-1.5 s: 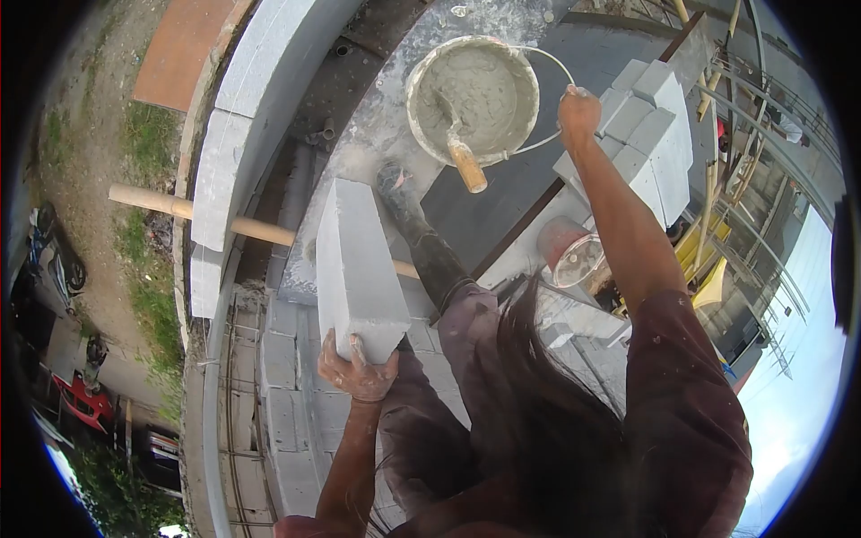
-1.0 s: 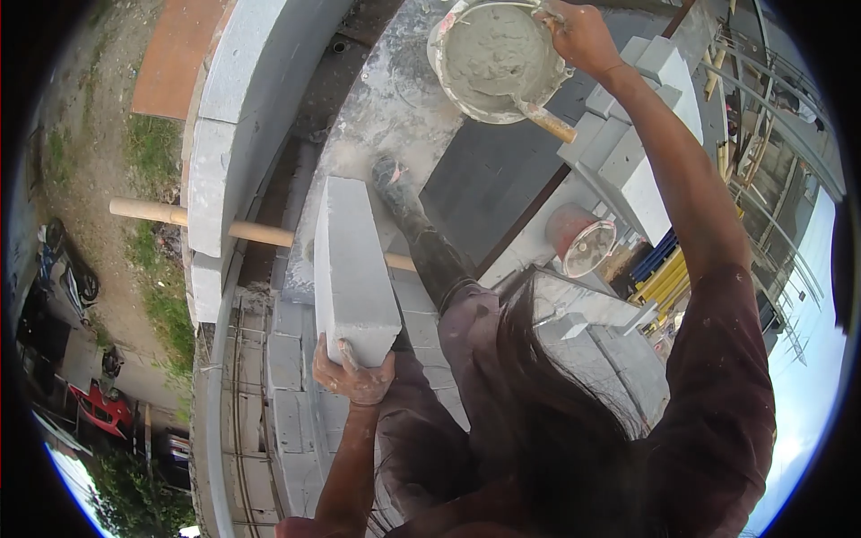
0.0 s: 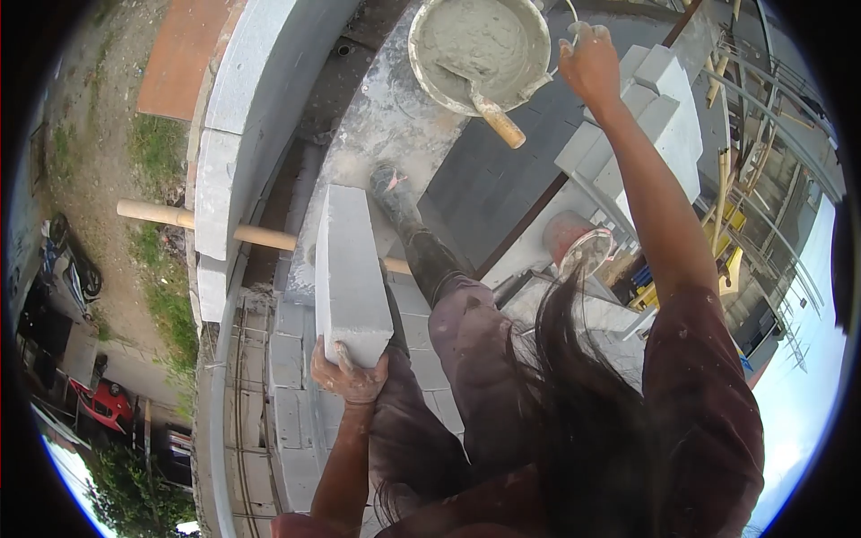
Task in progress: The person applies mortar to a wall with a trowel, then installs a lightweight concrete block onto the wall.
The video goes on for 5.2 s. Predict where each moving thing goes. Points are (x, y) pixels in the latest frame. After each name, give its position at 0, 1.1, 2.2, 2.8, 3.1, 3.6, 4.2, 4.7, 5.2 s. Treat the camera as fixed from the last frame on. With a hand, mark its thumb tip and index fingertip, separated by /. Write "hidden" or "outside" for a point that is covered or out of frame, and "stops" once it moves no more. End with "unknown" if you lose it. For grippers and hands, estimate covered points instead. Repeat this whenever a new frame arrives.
light grey concrete block: (351, 273) (345, 282) (350, 269) (384, 198) (390, 192) (392, 188) (381, 191) (371, 195) (382, 196)
wooden-handled trowel: (482, 104) (498, 84) (476, 113) (471, 121) (482, 186) (491, 118) (513, 187) (451, 123) (546, 152)
left hand: (385, 348)/(335, 339) (381, 351)/(335, 340) (376, 348)/(310, 325) (395, 268)/(327, 222) (392, 261)/(329, 220) (392, 258)/(335, 213) (388, 261)/(318, 211) (381, 263)/(310, 213) (392, 263)/(320, 214)
right hand: (560, 51)/(571, 37) (535, 117)/(540, 101) (479, 155)/(471, 164) (460, 177)/(480, 161) (475, 236)/(493, 221) (480, 133)/(472, 144) (491, 235)/(503, 235) (427, 152)/(439, 147) (569, 196)/(585, 190)

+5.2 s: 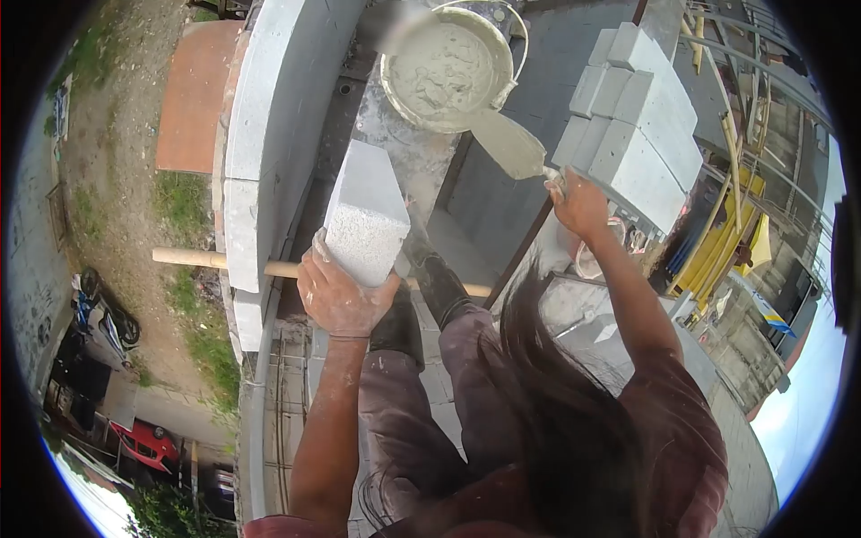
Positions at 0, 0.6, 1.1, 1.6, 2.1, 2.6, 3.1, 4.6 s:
light grey concrete block: (367, 211) (351, 211) (369, 204) (367, 209) (368, 224) (378, 224) (381, 228) (347, 238)
wooden-handled trowel: (517, 151) (463, 117) (423, 112) (463, 119) (414, 168) (412, 182) (423, 223) (468, 205)
left hand: (386, 265)/(320, 231) (388, 267)/(320, 233) (385, 264)/(322, 226) (382, 273)/(318, 236) (382, 282)/(322, 246) (387, 280)/(333, 238) (391, 280)/(333, 238) (347, 313)/(291, 285)
right hand: (548, 186)/(563, 178) (482, 141)/(502, 153) (424, 153)/(427, 165) (467, 156)/(471, 162) (450, 188)/(457, 169) (460, 203)/(464, 183) (488, 257)/(489, 237) (518, 224)/(519, 202)

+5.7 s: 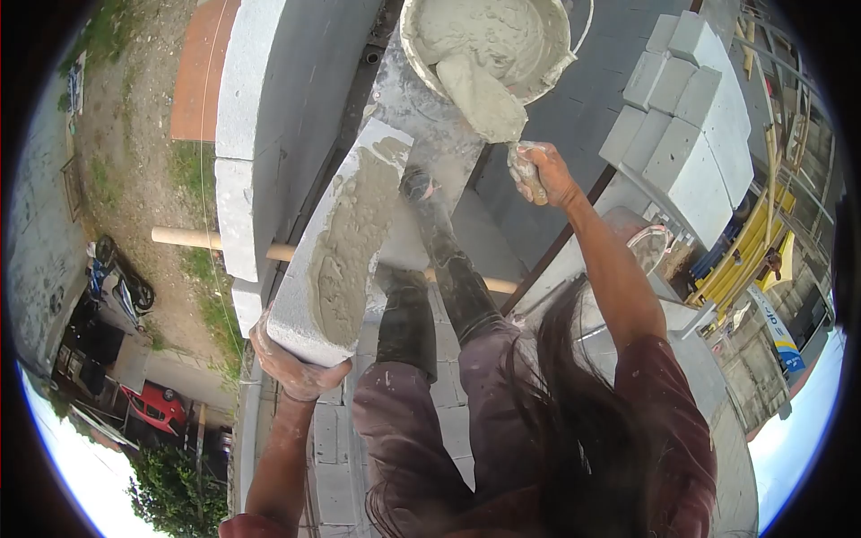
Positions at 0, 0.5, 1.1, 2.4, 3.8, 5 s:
light grey concrete block: (342, 246) (336, 247) (343, 249) (354, 245) (299, 245) (334, 270)
wooden-handled trowel: (488, 105) (435, 155) (403, 221) (475, 286) (409, 153) (408, 132)
left hand: (344, 347)/(270, 310) (344, 349)/(274, 315) (350, 332)/(273, 293) (361, 325)/(278, 282) (284, 336)/(216, 311) (352, 370)/(277, 349)
right hand: (520, 151)/(520, 165) (481, 174)/(487, 150) (477, 246)/(484, 214) (545, 314)/(554, 292) (399, 197)/(412, 197) (458, 187)/(465, 158)

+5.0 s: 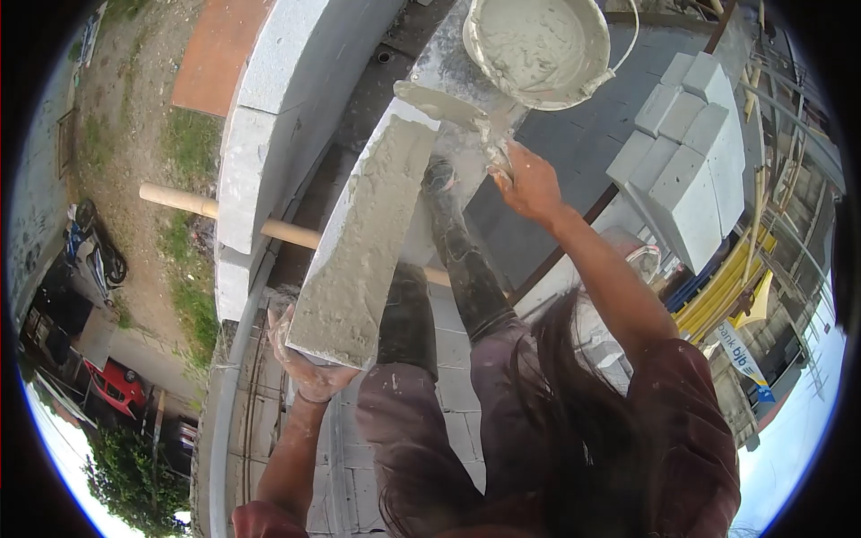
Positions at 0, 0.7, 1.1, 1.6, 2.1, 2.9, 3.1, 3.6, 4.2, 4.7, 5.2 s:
light grey concrete block: (363, 235) (361, 243) (367, 223) (382, 221) (378, 219) (388, 225) (391, 220) (385, 234) (377, 242) (359, 244) (363, 245)
wooden-handled trowel: (455, 112) (364, 195) (540, 104) (561, 79) (543, 105) (436, 233) (427, 261) (496, 220) (456, 205) (461, 175) (492, 142)
left hand: (366, 353)/(283, 319) (364, 350)/(282, 303) (360, 351)/(278, 298) (367, 349)/(287, 289) (367, 348)/(285, 289) (387, 339)/(306, 280) (394, 342)/(316, 279) (394, 343)/(317, 287) (370, 363)/(304, 322) (332, 351)/(290, 314) (340, 358)/(290, 319)
right hand: (497, 173)/(507, 146) (462, 209)/(431, 181) (591, 180)/(597, 152) (619, 103)/(626, 102) (586, 159)/(583, 165) (487, 288)/(490, 262) (493, 305)/(496, 281) (545, 306)/(548, 282) (512, 242)/(515, 227) (502, 214)/(508, 214) (522, 201)/(534, 180)

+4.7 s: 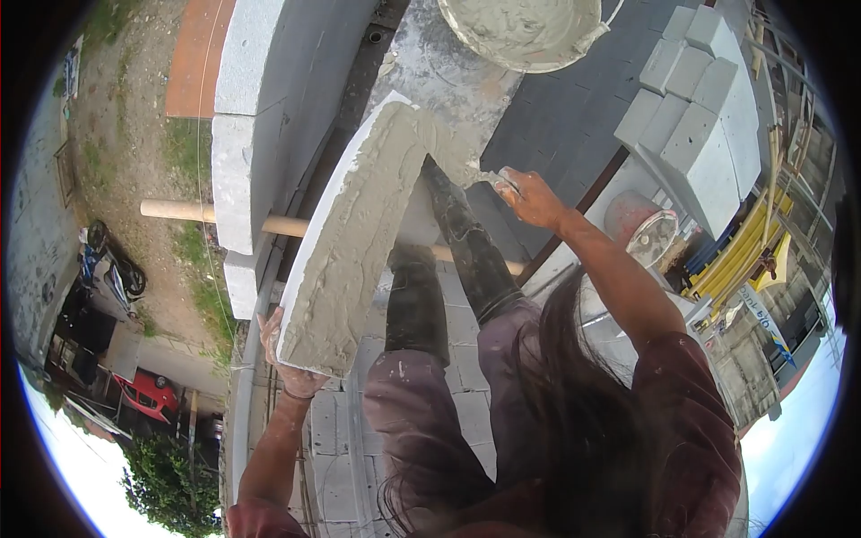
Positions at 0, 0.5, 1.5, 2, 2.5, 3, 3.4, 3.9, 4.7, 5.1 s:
light grey concrete block: (348, 235) (351, 237) (342, 237) (344, 238) (345, 229) (344, 220) (338, 210) (302, 255) (272, 305) (272, 332)
wooden-handled trowel: (451, 151) (480, 113) (415, 85) (429, 112) (400, 236) (389, 318) (576, 131) (551, 79) stops
left hand: (332, 347)/(285, 316) (341, 354)/(284, 321) (334, 349)/(274, 317) (338, 358)/(272, 315) (354, 351)/(271, 307) (363, 339)/(265, 292) (365, 331)/(266, 296) (371, 328)/(263, 291) (356, 364)/(317, 305) (336, 354)/(341, 305)
right hand: (499, 188)/(506, 187) (518, 174)/(529, 149) (483, 156)/(477, 130) (479, 118)/(491, 134) (474, 240)/(477, 247) (479, 362)/(486, 353) (635, 218)/(632, 218) (523, 172)/(472, 84) (345, 341)/(285, 336) (325, 391)/(234, 327)

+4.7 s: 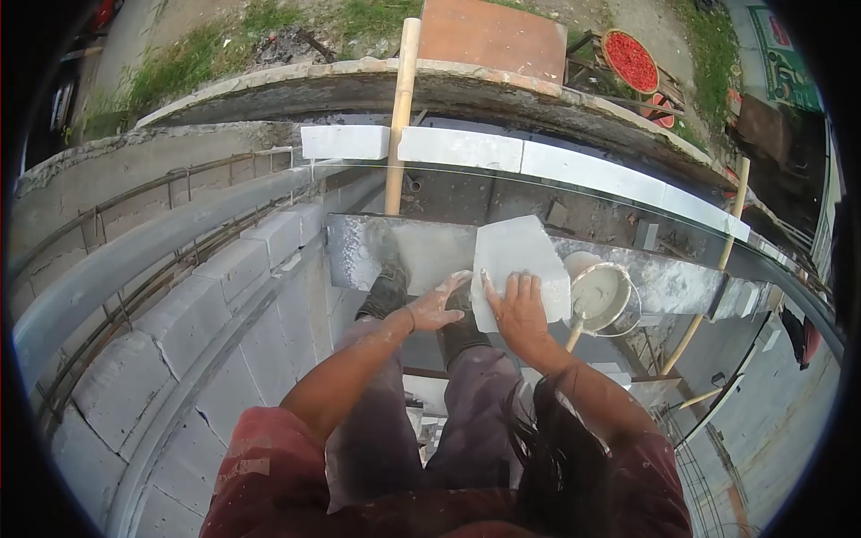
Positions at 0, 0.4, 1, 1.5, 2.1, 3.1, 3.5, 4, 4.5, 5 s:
light grey concrete block: (519, 269) (501, 269) (621, 204) (399, 99) (391, 140) (390, 155) (386, 152) (357, 157) (340, 154) (338, 145)
left hand: (471, 316)/(471, 272) (460, 299)/(448, 278) (483, 233)/(520, 80) (339, 130)/(362, 50) (349, 165)/(355, 93) (334, 173)/(345, 107) (338, 172)/(354, 109) (300, 235)/(293, 215) (296, 174)/(282, 168) (302, 159)/(292, 150)
right hand: (502, 310)/(491, 273) (541, 325)/(544, 270) (749, 369)/(798, 206) (498, 124)/(502, 59) (457, 165)/(461, 96) (441, 178)/(449, 116) (446, 173)/(445, 117) (419, 178)/(413, 128) (418, 164)/(404, 122) (410, 169)/(411, 120)

